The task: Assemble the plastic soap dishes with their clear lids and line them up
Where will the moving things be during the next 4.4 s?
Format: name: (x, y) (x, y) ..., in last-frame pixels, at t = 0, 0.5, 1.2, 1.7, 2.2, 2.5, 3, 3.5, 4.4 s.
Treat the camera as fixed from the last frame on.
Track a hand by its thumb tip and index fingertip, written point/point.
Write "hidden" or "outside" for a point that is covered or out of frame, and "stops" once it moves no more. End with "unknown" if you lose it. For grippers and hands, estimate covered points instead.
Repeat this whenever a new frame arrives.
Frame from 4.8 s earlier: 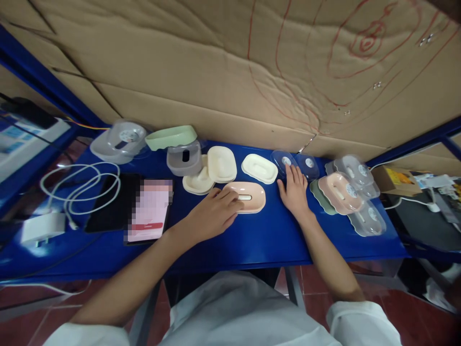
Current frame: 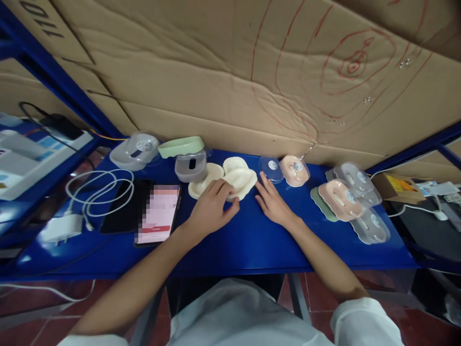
gray soap dish body: (191, 166) (191, 166) (191, 166) (200, 167) (251, 204) (249, 201) (249, 205) (243, 196) (256, 200)
clear lid with sticker: (271, 169) (271, 169) (271, 169) (271, 169) (271, 169) (271, 169) (269, 179) (243, 193) (255, 197)
cream oval drain tray: (240, 182) (249, 209) (250, 208) (247, 210) (250, 220) (248, 212) hidden hidden hidden
cream oval drain tray: (204, 181) (204, 181) (223, 182) (214, 188) stops
left hand: (235, 197)/(235, 196) (233, 204)/(239, 205) (225, 196)/(224, 195) (207, 182)/(208, 173) (239, 220)/(247, 214) (240, 218)/(244, 214) (238, 218)/(242, 212) (240, 208)/(242, 181) (241, 211)/(245, 188)
right hand: (258, 197)/(251, 181) (259, 203)/(252, 200) (257, 203)/(253, 199) (254, 207)/(250, 201) (257, 223)/(250, 206) (255, 216)/(246, 206) (269, 188)/(272, 178) (256, 209)/(246, 198) (260, 215)/(256, 198)

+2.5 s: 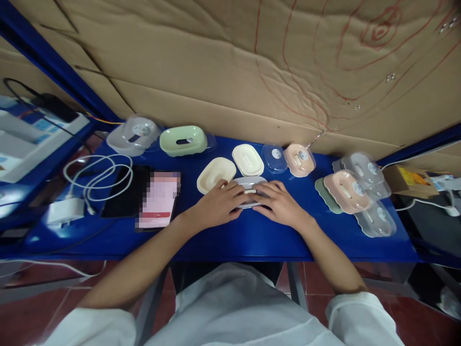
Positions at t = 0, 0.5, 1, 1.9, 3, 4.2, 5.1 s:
gray soap dish body: (249, 190) (249, 195) (243, 185) (257, 190) (279, 167) stops
clear lid with sticker: (274, 158) (271, 168) (242, 182) (255, 187) (280, 163) stops
cream oval drain tray: (215, 175) (215, 175) (215, 175) (215, 175) (233, 199) hidden hidden
green soap dish body: (183, 140) (183, 140) (183, 140) (183, 140) (212, 155) (212, 173) (218, 172)
clear lid with sticker: hidden hidden hidden hidden (192, 142) (192, 142) (201, 145)
left hand: (240, 208)/(245, 204) (238, 207)/(242, 201) (240, 198)/(243, 170) (242, 201)/(245, 177) (216, 167)/(221, 164) (211, 188)/(218, 180) (200, 157)/(201, 141)
right hand: (255, 206)/(246, 196) (271, 178)/(274, 167) (257, 199)/(246, 188) (261, 205)/(257, 188) (246, 209)/(248, 180) (249, 193)/(248, 169) (249, 192)/(246, 176)

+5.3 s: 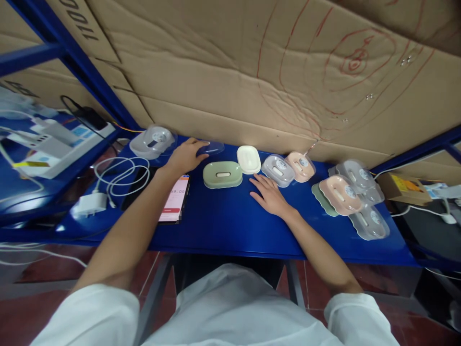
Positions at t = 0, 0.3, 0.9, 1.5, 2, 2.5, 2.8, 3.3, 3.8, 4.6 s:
cream oval drain tray: (249, 160) (249, 160) (249, 160) (249, 160) (249, 160) (249, 160) (249, 160) (246, 164) (246, 171) (233, 182)
green soap dish body: (223, 175) (224, 175) (244, 184) (255, 192) (261, 194) (262, 196) (285, 199) stops
clear lid with sticker: (207, 148) (221, 167) (244, 180) (254, 189) (261, 190) (262, 192) (286, 196) stops
gray soap dish body: (151, 143) (151, 143) (151, 143) (151, 143) (151, 143) (151, 143) (142, 142) (169, 142) (206, 153) (235, 171)
clear lid with sticker: (161, 138) (161, 138) (161, 138) (161, 138) (161, 138) (161, 138) (169, 141) (184, 147) (212, 151) (212, 151)
left hand: (207, 155)/(209, 145) (218, 178)/(221, 168) (237, 195)/(246, 186) (246, 203)/(255, 196) (254, 205)/(263, 195) (252, 207)/(262, 196) (190, 150)/(186, 136) (190, 162)/(183, 142) (197, 166)/(207, 148) (217, 177)/(229, 176)
right hand: (251, 193)/(248, 179) (252, 193)/(253, 171) (252, 198)/(245, 184) (262, 208)/(259, 192) (270, 210)/(267, 194) (271, 213)/(269, 197) (286, 216)/(288, 197) (236, 184)/(240, 170) (240, 186)/(241, 176) (238, 187)/(237, 172)

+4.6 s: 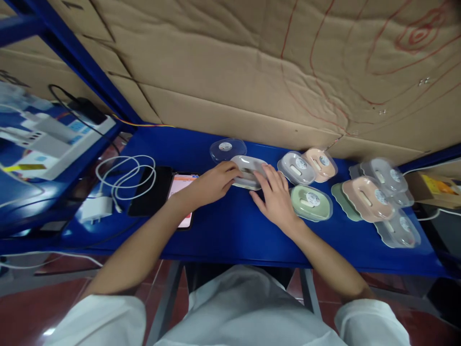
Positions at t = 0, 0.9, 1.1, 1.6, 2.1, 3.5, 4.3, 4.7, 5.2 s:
green soap dish body: (310, 203) (310, 203) (310, 203) (310, 203) (310, 203) (310, 203) (310, 203) (308, 203) (269, 199)
clear lid with sticker: (312, 200) (312, 200) (312, 200) (312, 200) (312, 200) (312, 200) (312, 200) (312, 200) (259, 154)
gray soap dish body: (249, 171) (237, 187) (238, 183) (238, 183) (237, 183) (239, 187) (240, 184) (230, 182) (229, 185)
clear lid with sticker: (228, 150) (220, 158) (234, 166) (237, 179) (237, 181) (238, 186) (240, 181) (231, 174) (226, 169)
left hand: (231, 179)/(244, 177) (216, 172)/(220, 156) (227, 173)/(231, 165) (233, 195)/(225, 186) (231, 196)/(226, 187) (242, 197)/(246, 169) (239, 198)/(246, 170) (232, 182)/(231, 162) (236, 188)/(230, 177)
right hand: (254, 191)/(253, 173) (245, 202)/(239, 194) (247, 196)/(250, 174) (247, 195)/(241, 179) (247, 196)/(238, 183) (245, 197)/(240, 179) (242, 200)/(251, 167) (306, 217)/(308, 188) (283, 176)/(285, 162)

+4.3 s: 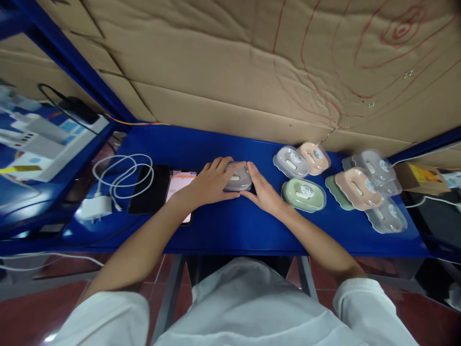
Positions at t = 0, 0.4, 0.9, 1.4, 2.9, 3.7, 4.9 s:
pink soap dish body: (314, 159) (314, 159) (314, 159) (314, 159) (306, 157) (298, 152) (301, 154)
clear lid with sticker: (316, 156) (316, 156) (316, 156) (316, 156) (311, 154) (328, 162) (328, 162)
clear lid with sticker: (293, 159) (293, 159) (291, 157) (289, 155) (276, 149) stops
green soap dish body: (304, 195) (303, 194) (266, 192) (266, 192) (259, 167) (233, 154) (233, 154)
clear lid with sticker: (305, 192) (306, 190) (253, 153) stops
gray soap dish body: (237, 178) (228, 177) (227, 178) (233, 170) stops
clear lid with sticker: (238, 174) (228, 168) (221, 162) (205, 145) stops
left hand: (237, 193)/(243, 165) (229, 177)/(228, 158) (233, 183)/(228, 173) (229, 177)/(232, 175) (250, 180)/(256, 175) (257, 208)/(261, 207) (258, 207)/(260, 202)
right hand: (240, 194)/(248, 161) (301, 208)/(303, 180) (279, 169)/(281, 156) (294, 164)/(290, 158) (311, 160)/(313, 154) (296, 163)/(295, 153) (294, 180)/(292, 172)

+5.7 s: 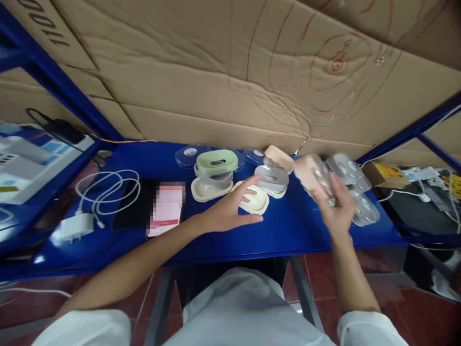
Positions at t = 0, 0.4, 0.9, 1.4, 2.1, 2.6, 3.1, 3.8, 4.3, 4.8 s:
cream oval drain tray: (253, 199) (253, 199) (253, 199) (253, 199) (253, 199) (253, 199) (248, 197) (233, 191) stops
green soap dish body: (217, 162) (217, 162) (217, 162) (217, 162) (215, 159) (213, 152) stops
pink soap dish body: (314, 177) (231, 160) (220, 155) (253, 144) (267, 152) stops
clear lid with sticker: (319, 174) (251, 140) (249, 149) (248, 157) stops
cream oval drain tray: hidden hidden hidden (216, 154) (263, 144) stops
green soap dish body: (319, 187) (319, 187) (319, 187) (319, 187) (319, 187) (319, 191) (300, 218) (262, 180) (248, 175) (248, 175)
clear lid with sticker: hidden (325, 185) (325, 185) (325, 185) (325, 185) (321, 188) (309, 189) (308, 185) stops
cream oval drain tray: hidden hidden hidden hidden hidden hidden hidden (278, 220) (272, 204) (216, 168)
left hand: (258, 216)/(263, 181) (235, 179)/(210, 139) (223, 169)/(198, 135) (220, 165)/(199, 137) (214, 169)/(216, 166) (222, 171)/(228, 160) (259, 226)/(264, 222) (263, 237)/(274, 232) (258, 218)/(260, 215) (220, 182)/(236, 173)
right hand: (317, 191)/(331, 173) (258, 155)/(255, 140) (233, 174)/(224, 149) (257, 152)/(253, 146) (271, 155)/(268, 146) (316, 200)/(322, 187) (306, 207)/(306, 197) (265, 196)/(258, 185) (308, 214)/(306, 202) (347, 214)/(363, 205)

